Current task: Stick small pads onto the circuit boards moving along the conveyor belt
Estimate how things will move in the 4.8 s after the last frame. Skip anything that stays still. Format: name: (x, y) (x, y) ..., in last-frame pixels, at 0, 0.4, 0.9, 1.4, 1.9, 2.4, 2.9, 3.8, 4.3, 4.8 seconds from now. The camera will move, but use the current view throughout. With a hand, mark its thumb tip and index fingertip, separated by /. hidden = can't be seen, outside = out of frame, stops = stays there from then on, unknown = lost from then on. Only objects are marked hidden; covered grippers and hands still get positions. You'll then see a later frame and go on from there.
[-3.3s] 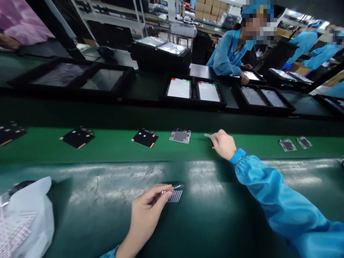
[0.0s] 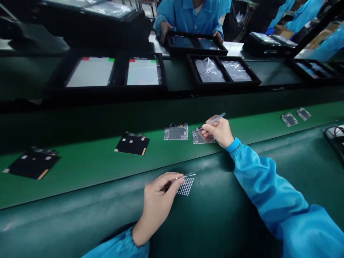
metal tweezers: (212, 122) (211, 122) (213, 126) (206, 152) (197, 168) (199, 166) (206, 116) (212, 117) (216, 116) (227, 114)
small sheet of adhesive pads: (186, 185) (182, 187) (178, 188) (180, 188) (178, 190) (179, 188) (178, 188) (178, 188) stops
left hand: (181, 179)/(183, 179) (177, 181)/(180, 181) (172, 182)/(175, 183) stops
right hand: (202, 126)/(207, 123) (201, 126)/(206, 124) (203, 129)/(205, 130) (192, 157)/(196, 155) (182, 179)/(184, 177) (184, 175)/(186, 174) (196, 118)/(201, 117) (202, 119)/(206, 119) (207, 118)/(210, 118) (216, 118)/(215, 118)

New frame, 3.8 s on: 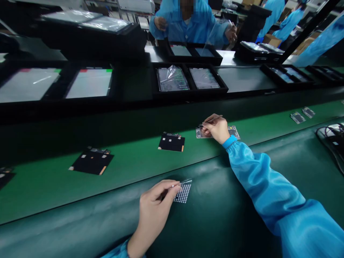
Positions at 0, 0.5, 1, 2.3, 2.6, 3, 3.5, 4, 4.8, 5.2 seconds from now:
metal tweezers: (211, 121) (215, 120) (225, 117) (183, 147) (142, 169) (87, 168) (159, 186) (169, 193) (187, 158) (196, 130)
small sheet of adhesive pads: (182, 192) (184, 192) (185, 192) (132, 234) outside (102, 253) (145, 219) (158, 213) (155, 212) (157, 210)
circuit board: (172, 142) (172, 142) (172, 142) (161, 151) (183, 152) stops
circuit board: (92, 161) (92, 161) (92, 161) (92, 161) (121, 159) (102, 152) (128, 158) stops
left hand: (177, 187)/(179, 188) (178, 186)/(180, 188) (179, 186)/(181, 188) (123, 232)/(126, 232) (90, 257)/(96, 257) (91, 252)/(99, 248) (138, 214)/(143, 212) (153, 206)/(157, 206) (151, 206)/(154, 207) (151, 204)/(153, 204)
right hand: (202, 123)/(206, 123) (207, 123)/(210, 122) (215, 122)/(214, 122) (184, 148)/(174, 130) (138, 169)/(141, 150) (91, 168)/(86, 147) (142, 201)/(151, 194) (158, 208)/(157, 206) (175, 166)/(178, 165) (185, 135)/(192, 131)

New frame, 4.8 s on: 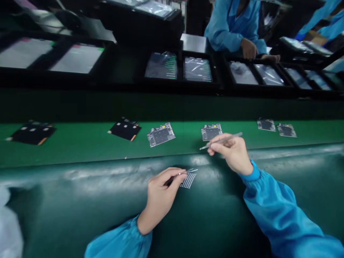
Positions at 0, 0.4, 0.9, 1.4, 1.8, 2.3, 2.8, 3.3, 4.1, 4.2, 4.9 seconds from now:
metal tweezers: (221, 141) (227, 120) (228, 120) (232, 123) (226, 134) (220, 149) (202, 160) (201, 161) (208, 123) (209, 123) (226, 117)
right hand: (210, 145)/(212, 145) (216, 122)/(221, 121) (218, 122)/(223, 121) (223, 125)/(226, 124) (228, 134)/(220, 126) (220, 140)/(209, 152) (193, 167)/(194, 164) (193, 167)/(194, 166) (200, 123)/(206, 122) (202, 124)/(207, 122) (219, 115)/(214, 117)

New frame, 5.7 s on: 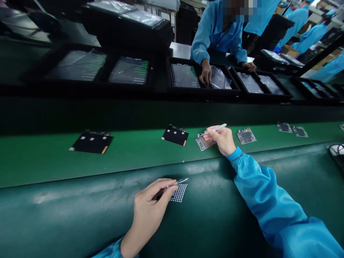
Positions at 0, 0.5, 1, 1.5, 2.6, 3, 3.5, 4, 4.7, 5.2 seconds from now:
metal tweezers: (214, 130) (217, 135) (215, 140) (199, 146) (132, 130) (152, 157) (175, 175) (179, 173) (199, 127) (202, 128)
small sheet of adhesive pads: (178, 192) (178, 191) (178, 191) (178, 192) (137, 211) (141, 210) (163, 201) (167, 200) (169, 193) (168, 192)
circuit board: (175, 135) (175, 135) (175, 135) (189, 134) (198, 139) stops
circuit board: (92, 141) (92, 141) (92, 141) (92, 141) (153, 135) (155, 141) stops
left hand: (175, 185)/(176, 185) (174, 185)/(175, 185) (174, 185)/(175, 185) (173, 186)/(175, 186) (132, 206)/(135, 203) (140, 202)/(143, 200) (162, 190)/(166, 191) (167, 189)/(170, 190) (165, 186)/(167, 185) (164, 186)/(166, 185)
right hand: (207, 128)/(207, 131) (210, 136)/(209, 136) (217, 139)/(208, 134) (199, 143)/(198, 128) (127, 143)/(118, 124) (129, 151)/(138, 171) (160, 190)/(165, 191) (163, 189)/(169, 186) (187, 133)/(193, 130) (190, 133)/(195, 131)

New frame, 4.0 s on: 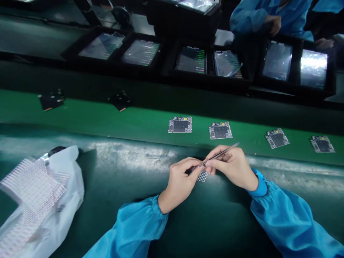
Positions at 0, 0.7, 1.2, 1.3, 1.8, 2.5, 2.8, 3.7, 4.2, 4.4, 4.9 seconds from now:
metal tweezers: (219, 154) (238, 118) (240, 120) (240, 121) (233, 134) (227, 166) (226, 167) (236, 168) (240, 163) (254, 154) (251, 154)
small sheet of adhesive pads: (202, 175) (203, 170) (203, 169) (203, 169) (202, 168) (212, 169) (214, 169) (216, 167) stops
left hand: (202, 166)/(205, 168) (201, 163)/(202, 163) (200, 163)/(202, 163) (200, 163)/(201, 162) (199, 162)/(200, 161) (208, 164)/(203, 160) (212, 163)/(210, 157) (220, 168)/(222, 163) (217, 164)/(219, 164) (215, 163)/(217, 163) (215, 162)/(216, 163)
right hand: (204, 163)/(208, 163) (224, 121)/(230, 120) (227, 123)/(231, 122) (227, 124)/(231, 124) (235, 133)/(228, 126) (217, 166)/(218, 153) (218, 169)/(218, 159) (225, 167)/(221, 164) (233, 163)/(227, 159) (258, 144)/(239, 153) (239, 157)/(237, 164)

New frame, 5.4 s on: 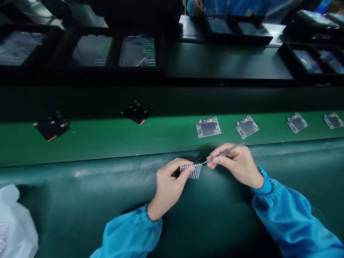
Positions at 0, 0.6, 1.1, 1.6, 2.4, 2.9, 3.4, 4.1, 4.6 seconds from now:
metal tweezers: (223, 153) (227, 143) (226, 114) (232, 116) (217, 119) (182, 123) (97, 134) (183, 126) (196, 141)
small sheet of adhesive pads: (192, 171) (191, 171) (191, 170) (192, 169) (178, 176) (138, 196) (104, 218) (144, 191) (173, 177)
circuit board: (137, 113) (137, 113) (137, 113) (137, 113) (137, 113) (181, 118) (190, 126) stops
circuit board: (52, 126) (52, 126) (52, 126) (52, 126) (52, 126) (52, 126) (77, 127) (163, 142) (163, 142)
left hand: (193, 166)/(194, 167) (192, 167)/(193, 168) (191, 166)/(193, 167) (191, 166)/(192, 167) (176, 172)/(178, 172) (139, 193)/(140, 192) (103, 214)/(106, 212) (144, 186)/(148, 186) (173, 172)/(175, 172)
right hand: (211, 157)/(211, 165) (217, 144)/(217, 146) (216, 116)/(220, 116) (220, 118)/(224, 117) (209, 120)/(205, 114) (178, 121)/(177, 99) (96, 139)/(108, 123) (168, 107)/(168, 129) (185, 137)/(183, 142)

